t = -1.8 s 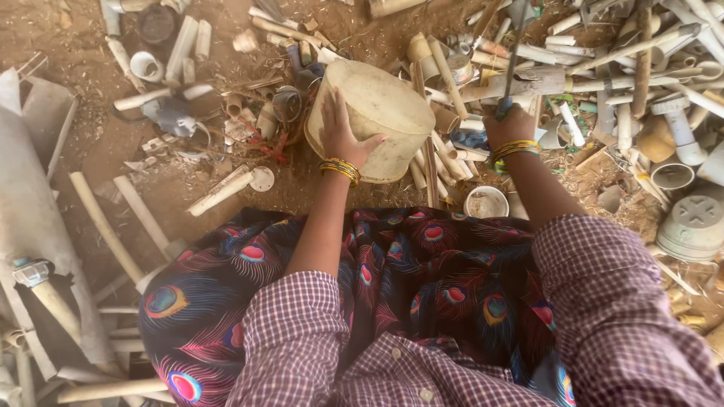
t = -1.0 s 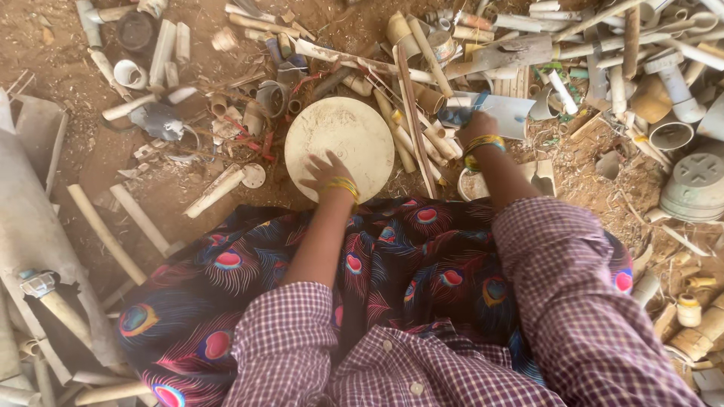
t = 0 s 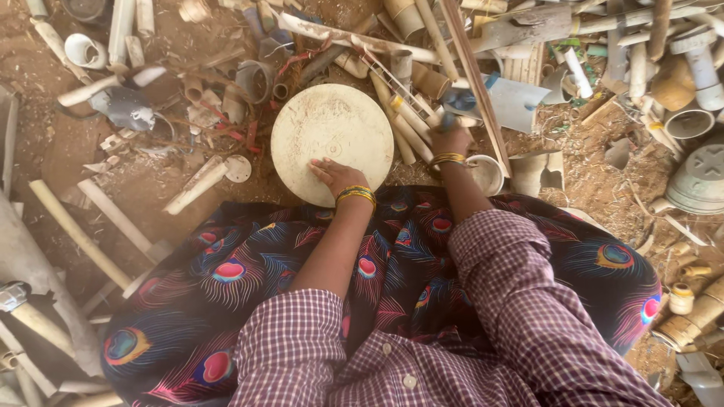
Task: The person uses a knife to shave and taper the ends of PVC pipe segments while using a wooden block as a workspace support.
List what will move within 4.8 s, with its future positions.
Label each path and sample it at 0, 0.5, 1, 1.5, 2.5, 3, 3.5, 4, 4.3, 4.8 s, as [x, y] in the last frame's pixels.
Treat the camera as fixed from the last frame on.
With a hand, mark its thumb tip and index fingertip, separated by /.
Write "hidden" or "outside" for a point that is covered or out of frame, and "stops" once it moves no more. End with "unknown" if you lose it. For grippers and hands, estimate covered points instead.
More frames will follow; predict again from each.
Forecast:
long knife with blue handle: [441, 99] [435, 79] [284, 131] [321, 212] [333, 231] [289, 249] [330, 206] [343, 206] [364, 189] [328, 225]
cream PVC pipe piece: hidden hidden [334, 171] [311, 165] [304, 184] [318, 179] [317, 184] [332, 194] [340, 181] [355, 185]
left hand: [349, 179]/[331, 162] [346, 174]/[327, 157] [344, 170]/[334, 166] [283, 197]/[287, 190] [258, 235]/[275, 212] [262, 231]/[275, 212] [266, 239]/[281, 218] [289, 245]/[296, 224] [323, 243]/[316, 216] [322, 244]/[313, 218]
right hand: [433, 125]/[447, 124] [416, 119]/[430, 111] [346, 181]/[354, 167] [362, 240]/[369, 222] [369, 273]/[373, 242] [354, 283]/[358, 255] [368, 256]/[376, 235] [380, 252]/[398, 238] [388, 239]/[402, 228] [379, 260]/[390, 240]

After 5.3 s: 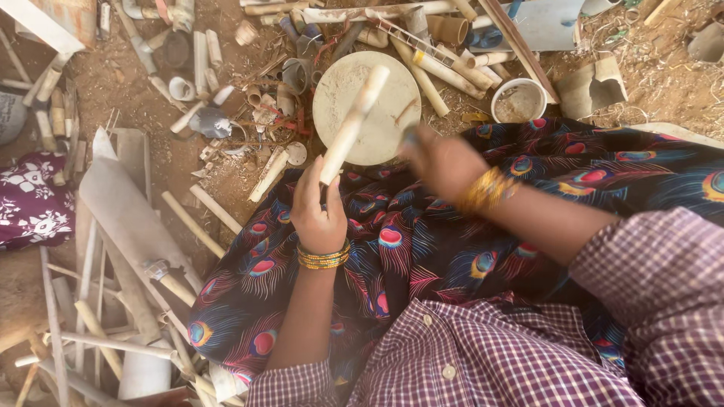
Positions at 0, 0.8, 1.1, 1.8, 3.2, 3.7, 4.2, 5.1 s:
long knife with blue handle: [368, 120] [421, 63] [446, 53] [331, 182] [312, 168] [357, 119] [320, 166] [398, 106]
cream PVC pipe piece: [354, 124] [369, 138] [378, 146] [363, 136] [350, 139] [341, 148] [348, 156] [346, 145]
left hand: [334, 180]/[318, 161] [336, 187]/[328, 169] [345, 188]/[336, 170] [359, 179]/[351, 167] [348, 181]/[342, 171] [347, 183]/[332, 169] [342, 183]/[325, 182] [343, 168]/[331, 164]
right hand: [402, 158]/[412, 144] [423, 95]/[425, 105] [426, 101]/[439, 109] [399, 204]/[393, 174] [385, 198]/[384, 167] [395, 172]/[403, 151] [382, 199]/[380, 168] [408, 154]/[420, 138]

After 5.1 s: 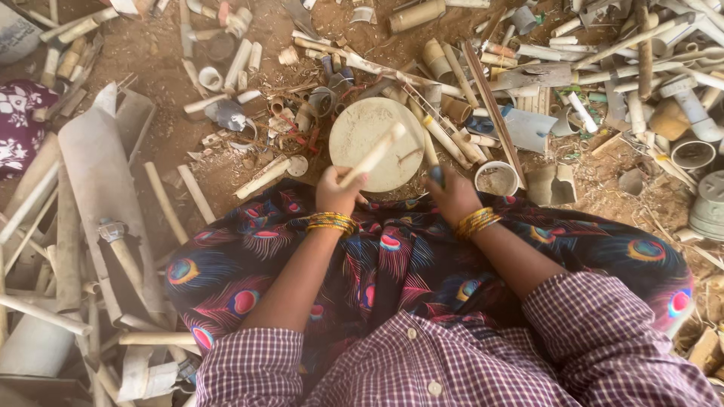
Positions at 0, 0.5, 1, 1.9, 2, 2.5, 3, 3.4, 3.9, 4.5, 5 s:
long knife with blue handle: [425, 141] [547, 96] [465, 126] [435, 91] [450, 79] [515, 63] [498, 37] [384, 120] [382, 157] [401, 126] [364, 151]
PVC pipe piece with yellow band: [446, 141] [446, 141] [446, 141] [459, 106] [461, 101] [469, 79] [441, 116] [394, 154] [374, 175] [374, 153] [373, 142]
left hand: [364, 174]/[352, 169] [246, 208]/[238, 200] [399, 153]/[408, 158] [404, 177]/[402, 179] [404, 179]/[401, 181] [411, 182]/[409, 184] [417, 168]/[412, 164] [416, 161]/[404, 156] [369, 179]/[356, 176] [348, 184]/[345, 175] [334, 176]/[338, 173]
right hand: [422, 181]/[433, 174] [513, 132]/[513, 143] [469, 159]/[485, 151] [450, 126]/[465, 116] [458, 122]/[475, 113] [502, 89]/[511, 86] [477, 109]/[493, 100] [409, 166]/[423, 145] [395, 194]/[400, 192] [412, 172]/[418, 164] [396, 181]/[400, 166]

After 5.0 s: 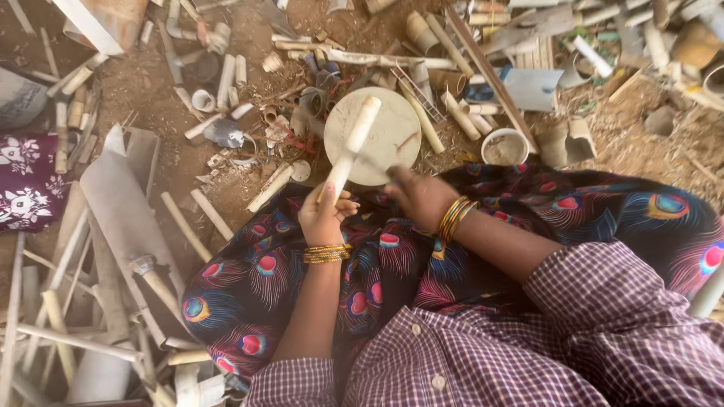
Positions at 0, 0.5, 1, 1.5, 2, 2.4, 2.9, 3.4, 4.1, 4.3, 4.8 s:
long knife with blue handle: [353, 154] [376, 121] [347, 167] [373, 126] [349, 158] [321, 188] [381, 114] [451, 89] [437, 86] [383, 162] [360, 163]
PVC pipe piece with yellow band: [352, 149] [351, 147] [360, 149] [351, 145] [352, 144] [353, 145] [369, 151] [386, 155] [378, 158] [375, 157] [371, 159]
left hand: [329, 186]/[334, 181] [326, 184]/[342, 189] [331, 184]/[346, 193] [322, 186]/[350, 184] [322, 184]/[350, 178] [322, 182]/[343, 182] [331, 188]/[352, 196] [341, 188]/[369, 193] [371, 191]/[361, 184] [371, 195]/[358, 187] [368, 196]/[357, 187]
right hand: [392, 178]/[395, 160] [395, 170]/[404, 153] [391, 188]/[392, 170] [394, 176]/[400, 162] [385, 192]/[386, 174] [383, 201]/[383, 182] [390, 163]/[397, 147] [435, 106]/[436, 112] [438, 115]/[431, 127] [412, 197]/[412, 187] [400, 189]/[404, 178]

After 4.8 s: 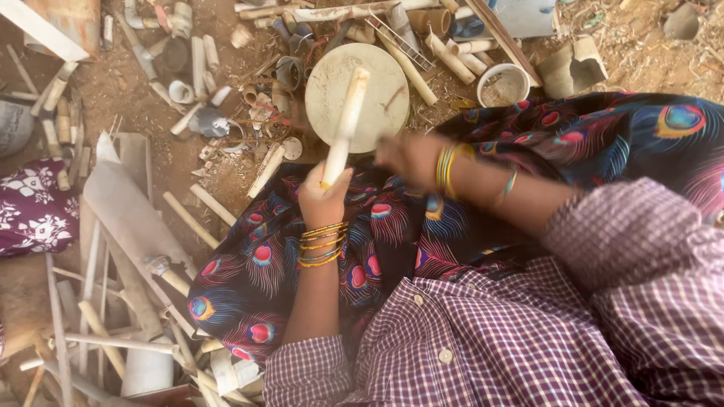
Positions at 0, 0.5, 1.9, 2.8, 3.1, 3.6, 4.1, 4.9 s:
long knife with blue handle: [334, 136] [319, 133] [353, 71] [354, 64] [352, 64] [333, 128] [354, 77] [357, 82]
left hand: [349, 170]/[337, 161] [341, 168]/[334, 158] [342, 169]/[327, 153] [334, 174]/[320, 149] [337, 176]/[325, 148] [339, 169]/[323, 148] [339, 170]/[325, 157] [340, 169]/[324, 155]
right hand: [381, 156]/[384, 143] [383, 158]/[384, 136] [391, 134]/[401, 122] [386, 129]/[396, 117] [383, 127]/[392, 115] [386, 152]/[393, 132] [387, 135]/[393, 123] [385, 133]/[395, 116]

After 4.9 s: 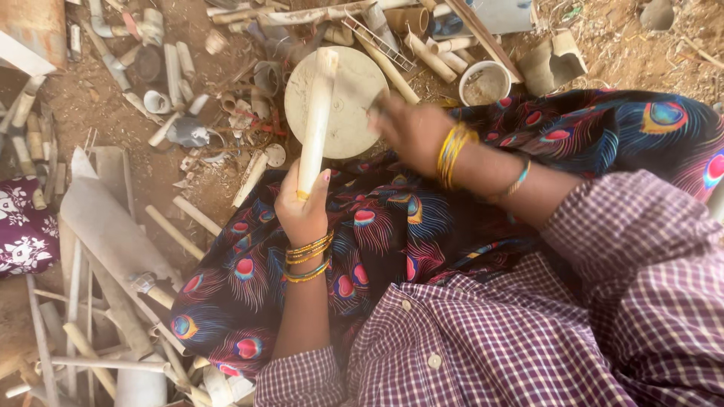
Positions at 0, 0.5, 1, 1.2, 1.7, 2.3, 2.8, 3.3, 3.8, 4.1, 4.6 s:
long knife with blue handle: [337, 79] [324, 104] [327, 108] [332, 91] [322, 121] [296, 144] [331, 53] [329, 72] [296, 145] [310, 140] [325, 104]
PVC pipe piece with yellow band: [316, 124] [316, 123] [324, 126] [324, 127] [316, 121] [317, 126] [323, 125] [321, 119] [337, 132] [330, 131] [312, 126]
left hand: [325, 169]/[308, 156] [327, 169]/[311, 155] [330, 170]/[314, 156] [331, 170]/[314, 156] [325, 169]/[314, 151] [324, 171]/[314, 152] [331, 170]/[317, 155] [325, 172]/[320, 154] [320, 174]/[332, 166] [314, 171]/[328, 166] [300, 169]/[320, 157]
right hand: [369, 131]/[378, 112] [366, 141]/[374, 125] [365, 137]/[373, 119] [372, 124]/[377, 112] [367, 146]/[368, 128] [368, 148]/[369, 130] [372, 125]/[379, 108] [382, 124]/[386, 105] [365, 156]/[364, 137] [364, 155]/[362, 134] [362, 139]/[365, 122]

